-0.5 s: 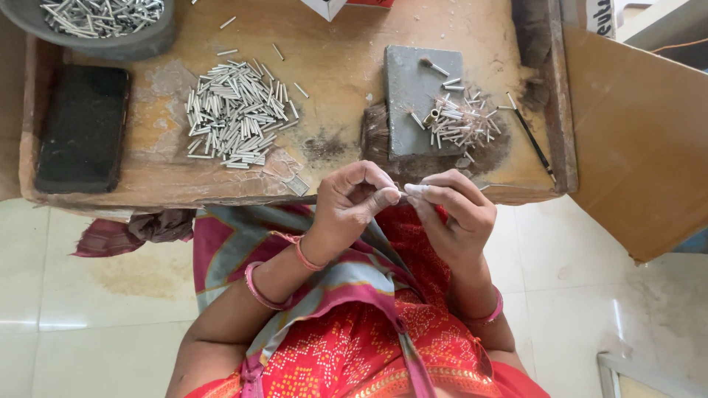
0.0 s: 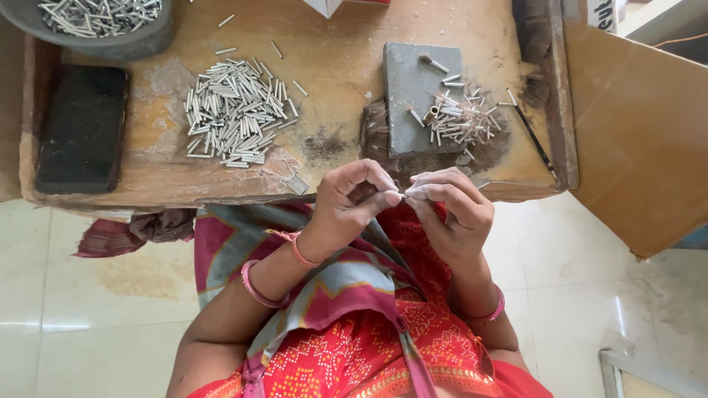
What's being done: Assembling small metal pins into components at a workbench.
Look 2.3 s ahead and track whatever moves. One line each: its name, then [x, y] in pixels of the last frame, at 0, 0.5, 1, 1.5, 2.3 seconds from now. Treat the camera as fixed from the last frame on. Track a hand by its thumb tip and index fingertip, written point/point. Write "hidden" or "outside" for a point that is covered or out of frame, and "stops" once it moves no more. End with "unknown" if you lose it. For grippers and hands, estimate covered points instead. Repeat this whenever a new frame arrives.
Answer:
small metal pin: [403, 193] [400, 193] [403, 166] hidden hidden
left hand: [397, 198]/[387, 196] [399, 199]/[386, 195] [398, 165]/[390, 174] [353, 60]/[376, 65] [366, 133]/[366, 126]
right hand: [410, 197]/[417, 191] [411, 200]/[416, 195] [405, 169]/[410, 166] [387, 131]/[385, 123] [381, 129]/[380, 119]

